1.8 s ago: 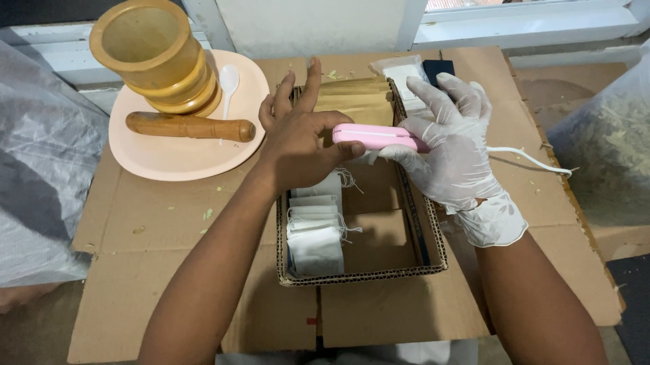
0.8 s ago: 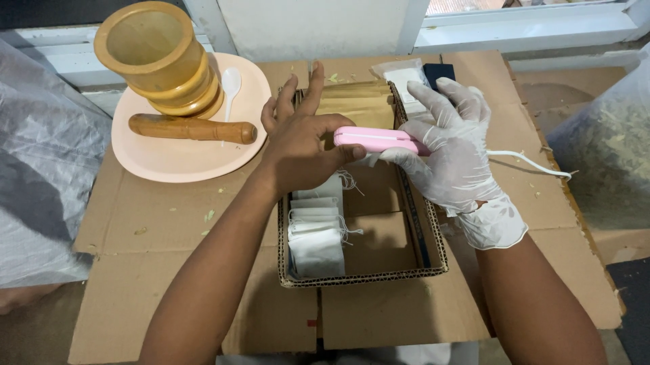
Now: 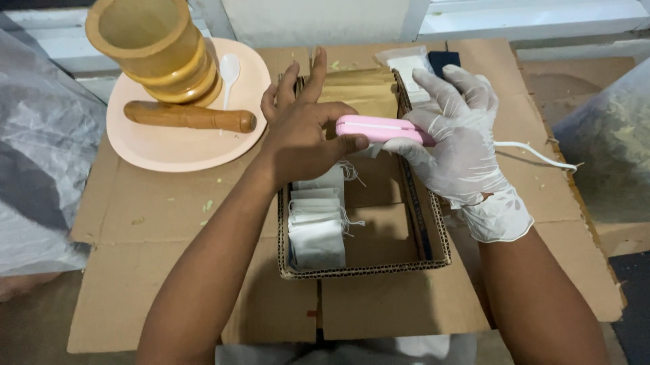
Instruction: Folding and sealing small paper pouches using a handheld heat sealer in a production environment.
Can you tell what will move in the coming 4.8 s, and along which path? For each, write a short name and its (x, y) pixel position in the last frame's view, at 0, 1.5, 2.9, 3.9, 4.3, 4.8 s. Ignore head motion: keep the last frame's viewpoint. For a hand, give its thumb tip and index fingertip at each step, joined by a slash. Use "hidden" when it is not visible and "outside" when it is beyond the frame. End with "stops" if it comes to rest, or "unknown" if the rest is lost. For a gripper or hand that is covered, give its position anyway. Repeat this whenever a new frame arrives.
pink handheld heat sealer: (400, 131) (400, 130) (402, 95) (557, 108) (547, 123) (528, 122)
left hand: (371, 142)/(359, 137) (372, 143)/(359, 137) (369, 123)/(347, 57) (485, 105)/(502, 57) (471, 132)/(473, 124) (451, 143)/(458, 112)
right hand: (390, 148)/(403, 128) (393, 148)/(406, 130) (396, 117)/(407, 87) (517, 131)/(540, 109) (507, 137)/(528, 137) (490, 120)/(498, 128)

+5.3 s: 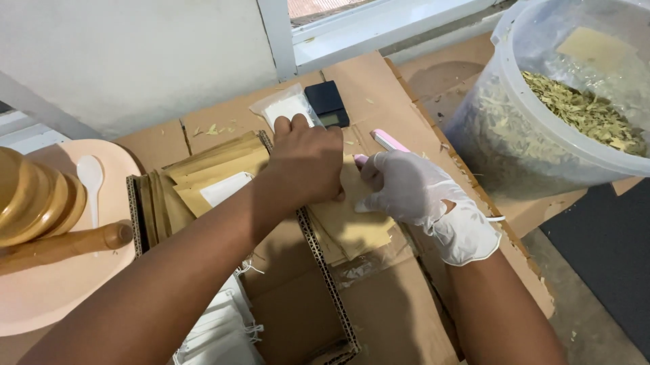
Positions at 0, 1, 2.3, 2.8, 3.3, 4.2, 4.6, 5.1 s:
pink handheld heat sealer: (404, 162) hidden (361, 221) stops
brown paper pouch: (347, 203) (330, 154) (153, 227) (171, 204) (194, 212) (174, 210) (165, 203) (159, 204)
left hand: (339, 199)/(325, 153) (303, 131)/(297, 133) (128, 208)/(108, 155) (168, 210)/(128, 159) (189, 208)/(152, 163) (209, 213)/(91, 153) (215, 241)/(62, 161) (196, 230)/(127, 153)
right hand: (358, 203)/(356, 175) (346, 170)/(351, 144) (220, 203)/(226, 133) (247, 179)/(242, 155) (242, 188)/(240, 156) (208, 221)/(211, 210) (225, 192)/(232, 172) (224, 200)/(214, 166)

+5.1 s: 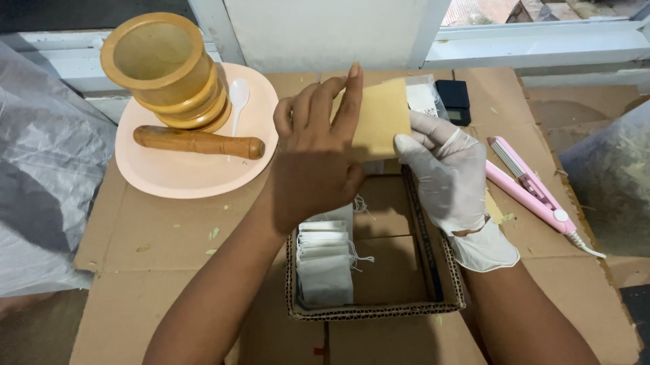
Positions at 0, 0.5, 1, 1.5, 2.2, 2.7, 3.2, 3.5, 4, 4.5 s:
brown paper pouch: (364, 122) (356, 126) (354, 127) (355, 126) (352, 128) (352, 129) (351, 130) (343, 130) (339, 130) (335, 131)
left hand: (352, 160)/(356, 73) (364, 126)/(405, 111) (347, 126)/(404, 116) (350, 129)/(400, 120) (372, 125)/(401, 119) (369, 128)/(397, 125) (382, 134)/(392, 130) (370, 126)/(382, 124) (344, 127)/(378, 127) (347, 127)/(382, 124)
right hand: (399, 139)/(394, 111) (392, 141)/(388, 122) (392, 145)/(385, 131) (389, 143)/(389, 112) (398, 139)/(404, 109) (397, 137)/(398, 118) (398, 141)/(402, 120) (393, 140)/(391, 122) (383, 150)/(391, 141) (378, 150)/(385, 138)

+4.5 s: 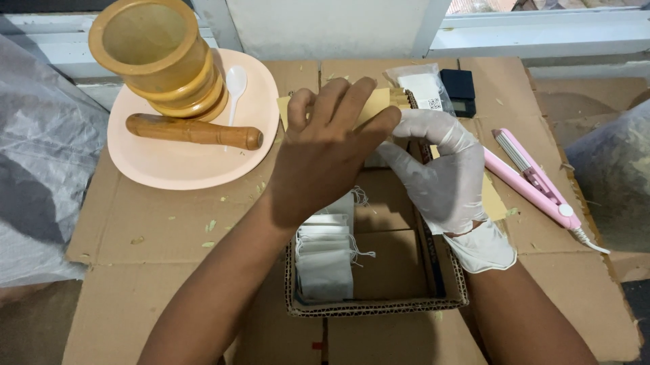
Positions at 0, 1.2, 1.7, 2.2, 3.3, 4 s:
brown paper pouch: (337, 122) (339, 122) (340, 123) (361, 120) (377, 123) (376, 124)
left hand: (349, 118)/(387, 114) (358, 126)/(386, 119) (369, 125)/(400, 116) (358, 134)/(375, 82) (371, 140)/(356, 83) (371, 152)/(356, 83)
right hand: (382, 141)/(389, 129) (377, 145)/(382, 129) (382, 145)/(379, 128) (406, 126)/(402, 123) (411, 121)/(401, 110) (399, 128)/(383, 109)

